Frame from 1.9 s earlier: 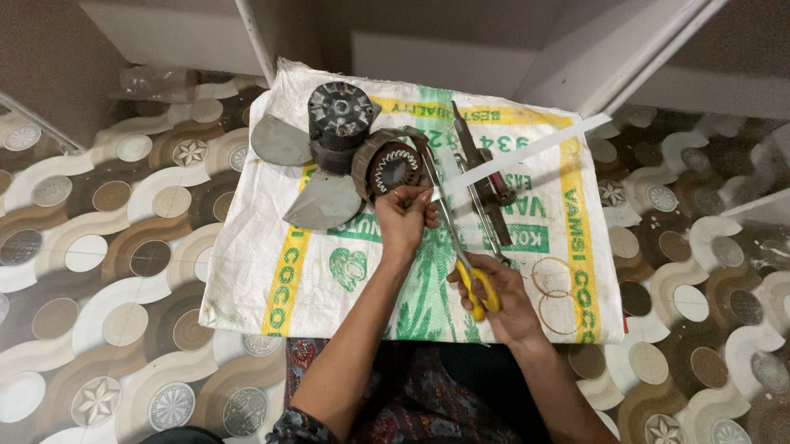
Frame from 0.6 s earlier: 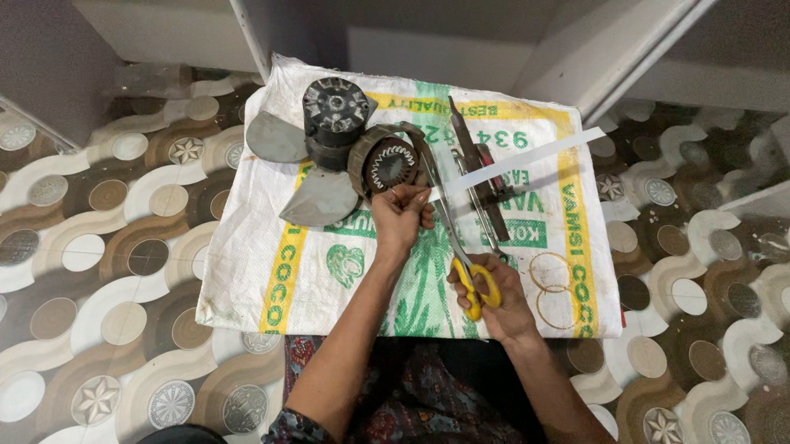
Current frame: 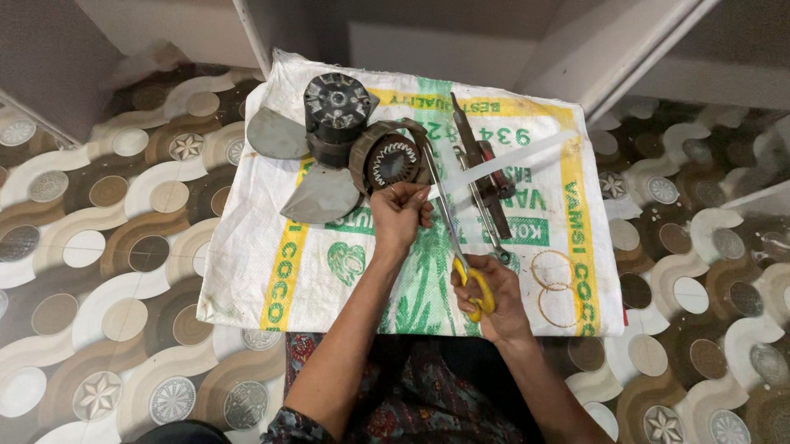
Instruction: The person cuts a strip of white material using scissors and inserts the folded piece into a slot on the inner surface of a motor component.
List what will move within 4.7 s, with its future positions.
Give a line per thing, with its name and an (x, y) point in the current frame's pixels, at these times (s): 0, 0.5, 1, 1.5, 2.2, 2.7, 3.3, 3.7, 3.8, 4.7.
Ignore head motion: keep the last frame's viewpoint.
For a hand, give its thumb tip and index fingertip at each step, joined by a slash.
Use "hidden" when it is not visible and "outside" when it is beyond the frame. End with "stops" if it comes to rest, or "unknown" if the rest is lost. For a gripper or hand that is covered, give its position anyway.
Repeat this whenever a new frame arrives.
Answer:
yellow-handled scissors: (457, 247) (465, 227) (449, 216) (442, 235) stops
long white strip: (504, 162) (480, 171) (469, 171) (476, 163) (510, 136) (503, 145) (501, 153) (501, 155) (501, 153) (490, 151)
left hand: (427, 190)/(429, 190) (417, 213)/(415, 209) (408, 213)/(406, 218) (403, 210)/(404, 208) (409, 205)/(409, 208) (417, 207)/(417, 208) (423, 212)/(420, 208) (423, 214)/(422, 209) (421, 212)/(422, 209) (418, 206)/(421, 205)
right hand: (480, 280)/(464, 262) (467, 254)/(473, 233) (442, 258)/(464, 231) (449, 184)/(461, 178) (471, 168)/(488, 157) (468, 172)/(479, 167) (433, 205)/(437, 191) (435, 206)/(438, 196) (436, 205)/(438, 193) (428, 205)/(435, 195)

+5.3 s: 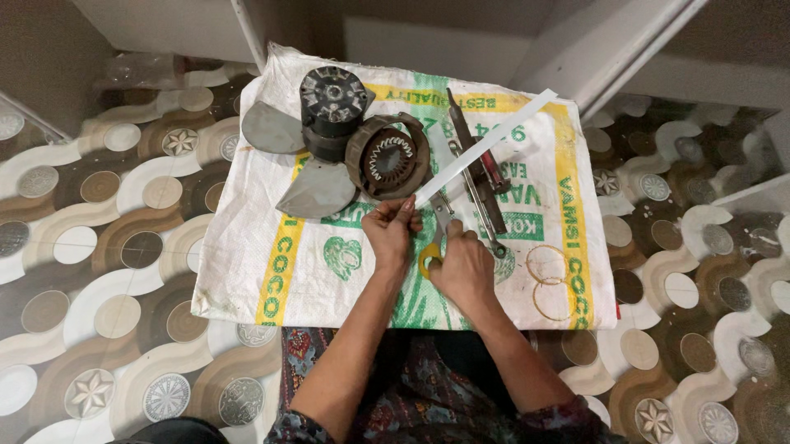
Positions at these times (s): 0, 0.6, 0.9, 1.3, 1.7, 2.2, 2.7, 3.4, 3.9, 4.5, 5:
yellow-handled scissors: (442, 224) (470, 255) (463, 254) (457, 240) (460, 239) (457, 239) (458, 243) (455, 219) (442, 237) stops
long white strip: (484, 146) (475, 120) (463, 118) (495, 144) (497, 145) (500, 146) (493, 150) (467, 157) (469, 158) (528, 170) (502, 152)
left hand: (411, 198)/(414, 202) (407, 178)/(411, 182) (402, 175)/(404, 181) (417, 182)/(419, 186) (417, 183)/(419, 187) (419, 183)/(420, 187) (417, 184)/(420, 186) (402, 221)/(408, 195) (407, 209)/(405, 203) (425, 212)/(427, 211) (424, 204)/(423, 204)
right hand: (436, 263)/(457, 231) (482, 281)/(477, 257) (480, 284)/(472, 265) (474, 266)/(461, 245) (482, 265)/(463, 247) (482, 265)/(461, 250) (477, 274)/(462, 249) (444, 250)/(458, 232) (455, 218)/(479, 205) (450, 197)/(452, 197) (438, 194)/(434, 197)

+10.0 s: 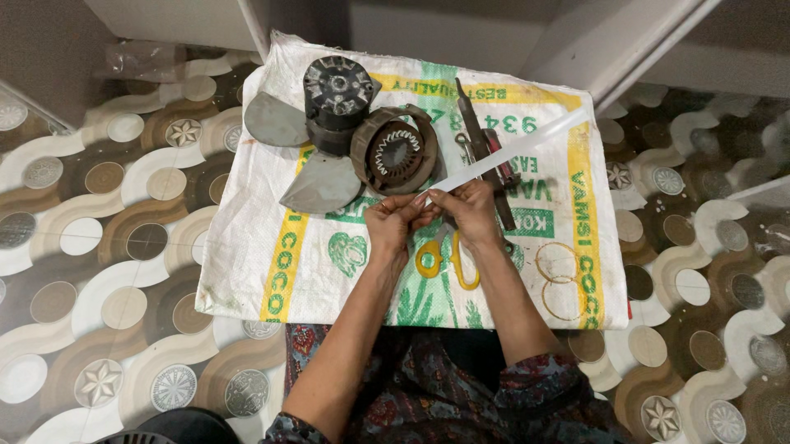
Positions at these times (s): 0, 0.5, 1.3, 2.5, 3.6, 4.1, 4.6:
yellow-handled scissors: (446, 236) (444, 226) (472, 245) (463, 239) (471, 208) (454, 227) (454, 227)
long white strip: (507, 152) (479, 159) (472, 146) (494, 157) (472, 164) (475, 149) hidden
left hand: (420, 199)/(422, 197) (419, 194)/(418, 196) (414, 182)/(413, 182) (420, 181)/(419, 179) (417, 196)/(415, 194) (416, 201)/(416, 194) (416, 203)/(413, 192)
right hand: (432, 194)/(432, 190) (426, 251)/(457, 226) (473, 267)/(478, 242) (485, 266)/(468, 248) (466, 242)/(483, 211) (452, 189)/(448, 171) (441, 181)/(443, 176)

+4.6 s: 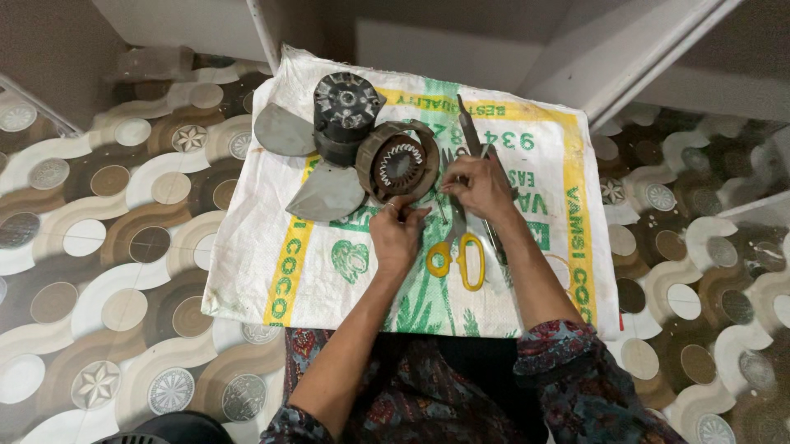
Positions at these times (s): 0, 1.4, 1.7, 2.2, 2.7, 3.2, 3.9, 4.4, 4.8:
small white cut piece: hidden hidden hidden (430, 189) (425, 189) (420, 186) (424, 170) stops
left hand: (418, 210)/(415, 200) (420, 198)/(402, 147) (428, 203)/(414, 152) (436, 198)/(413, 158) (417, 191)/(416, 191) (417, 191)/(416, 178) (425, 174)/(426, 162) (430, 178)/(430, 165) (432, 179)/(431, 165)
right hand: (441, 190)/(444, 185) (440, 183)/(460, 161) (432, 193)/(428, 191) (440, 187)/(439, 193) (432, 254)/(463, 225) (441, 257)/(455, 233) (454, 265)/(468, 231) (440, 277)/(462, 231) (449, 270)/(464, 233)

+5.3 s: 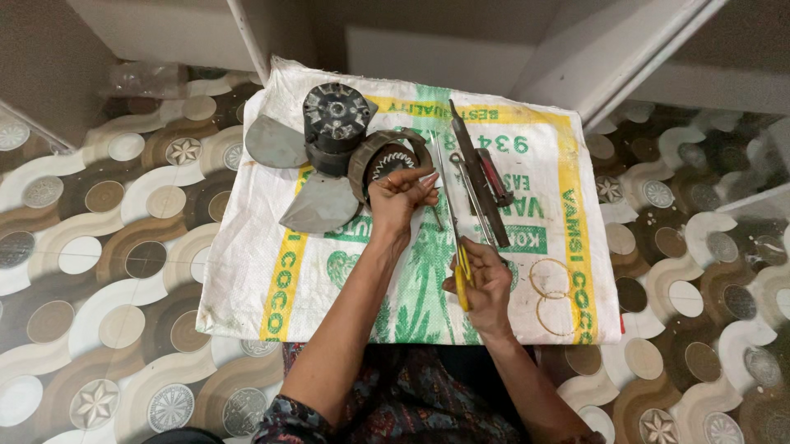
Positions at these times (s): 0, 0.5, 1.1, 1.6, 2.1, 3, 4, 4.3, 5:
yellow-handled scissors: (458, 242) (463, 239) (449, 219) (447, 229) stops
long white strip: hidden hidden hidden (414, 254) (421, 243) (467, 175) (487, 162) (490, 165) (497, 162)
small white cut piece: (427, 178) (437, 170) (426, 186) (408, 201) (409, 201) hidden hidden hidden hidden
left hand: (429, 181)/(430, 171) (440, 171)/(442, 164) (418, 184)/(419, 179) (401, 198)/(400, 202) (403, 198)/(401, 204) (417, 214)/(412, 219) (424, 204)/(421, 200) stops
right hand: (453, 277)/(460, 240) (455, 268)/(464, 239) (437, 223)/(448, 216) (406, 228)/(430, 215) (423, 212)/(436, 214) (460, 166)/(457, 167) (437, 193)/(440, 187) stops

